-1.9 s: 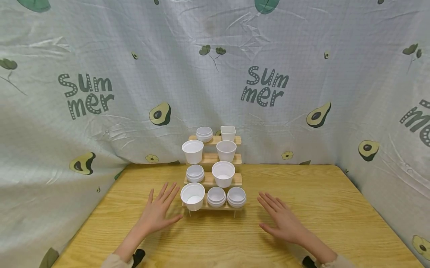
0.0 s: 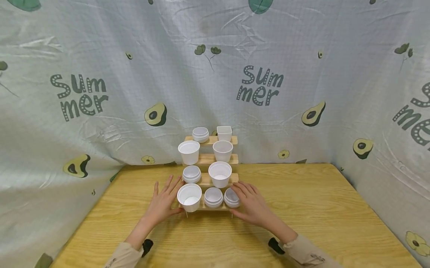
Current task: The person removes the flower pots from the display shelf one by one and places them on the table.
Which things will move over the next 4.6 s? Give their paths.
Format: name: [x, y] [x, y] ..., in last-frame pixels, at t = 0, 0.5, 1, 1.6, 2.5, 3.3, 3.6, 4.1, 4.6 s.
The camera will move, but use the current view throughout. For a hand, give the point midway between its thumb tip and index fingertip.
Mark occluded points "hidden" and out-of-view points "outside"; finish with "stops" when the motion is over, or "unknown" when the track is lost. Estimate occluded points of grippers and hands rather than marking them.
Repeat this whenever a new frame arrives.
small round white ribbed pot: [232, 198] [232, 198] [232, 198] [233, 198] [237, 199] [247, 200] [252, 198] [262, 194] [268, 187]
right hand: [227, 198] [225, 198] [225, 198] [225, 198] [228, 199] [239, 200] [244, 200] [254, 195] [259, 188]

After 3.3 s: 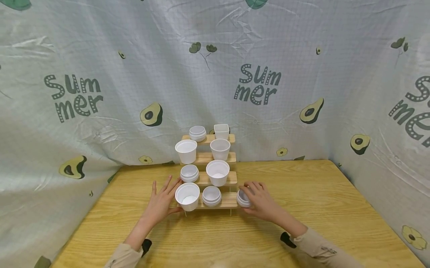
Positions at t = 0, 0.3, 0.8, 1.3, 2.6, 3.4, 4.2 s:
small round white ribbed pot: [245, 198] [250, 196] [260, 192] [266, 184] [265, 171] stops
right hand: [237, 199] [242, 198] [252, 193] [257, 185] [258, 171] stops

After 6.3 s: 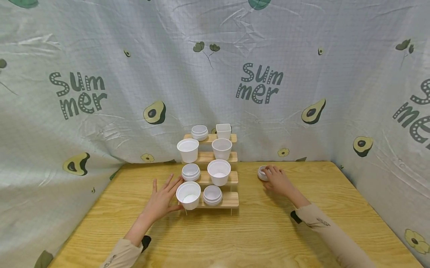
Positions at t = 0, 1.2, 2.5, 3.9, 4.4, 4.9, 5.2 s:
right hand: [260, 177] [252, 190] [239, 199] [207, 198] [204, 197] stops

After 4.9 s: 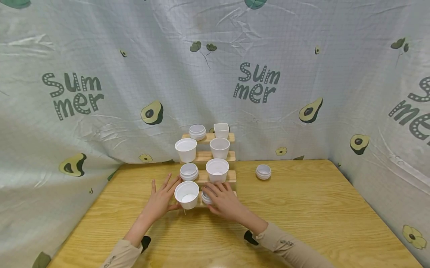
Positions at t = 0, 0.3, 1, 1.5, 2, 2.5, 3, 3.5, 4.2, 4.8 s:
small round white ribbed pot: [210, 196] [210, 196] [209, 199] [211, 200] [213, 201] [218, 203] [226, 204] [235, 204] [251, 200] [266, 197]
right hand: [202, 198] [201, 198] [200, 200] [202, 202] [204, 204] [208, 205] [216, 206] [226, 205] [243, 201] [257, 198]

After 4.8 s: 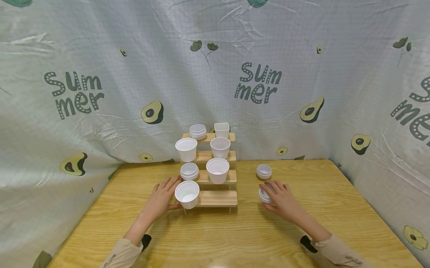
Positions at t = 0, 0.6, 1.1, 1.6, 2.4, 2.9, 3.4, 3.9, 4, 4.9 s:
small round white ribbed pot: [267, 194] [279, 191] [288, 184] [296, 177] [295, 172] [291, 171] [285, 171] [282, 172] stops
right hand: [258, 195] [271, 191] [280, 185] [287, 177] [287, 171] [283, 170] [277, 171] [274, 172] stops

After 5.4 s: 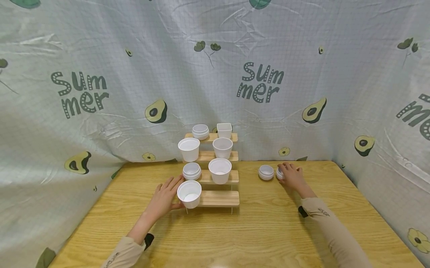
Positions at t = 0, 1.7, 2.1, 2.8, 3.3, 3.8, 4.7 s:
right hand: [276, 173] [273, 182] [268, 187] [257, 195] [248, 200] [232, 205] [199, 198]

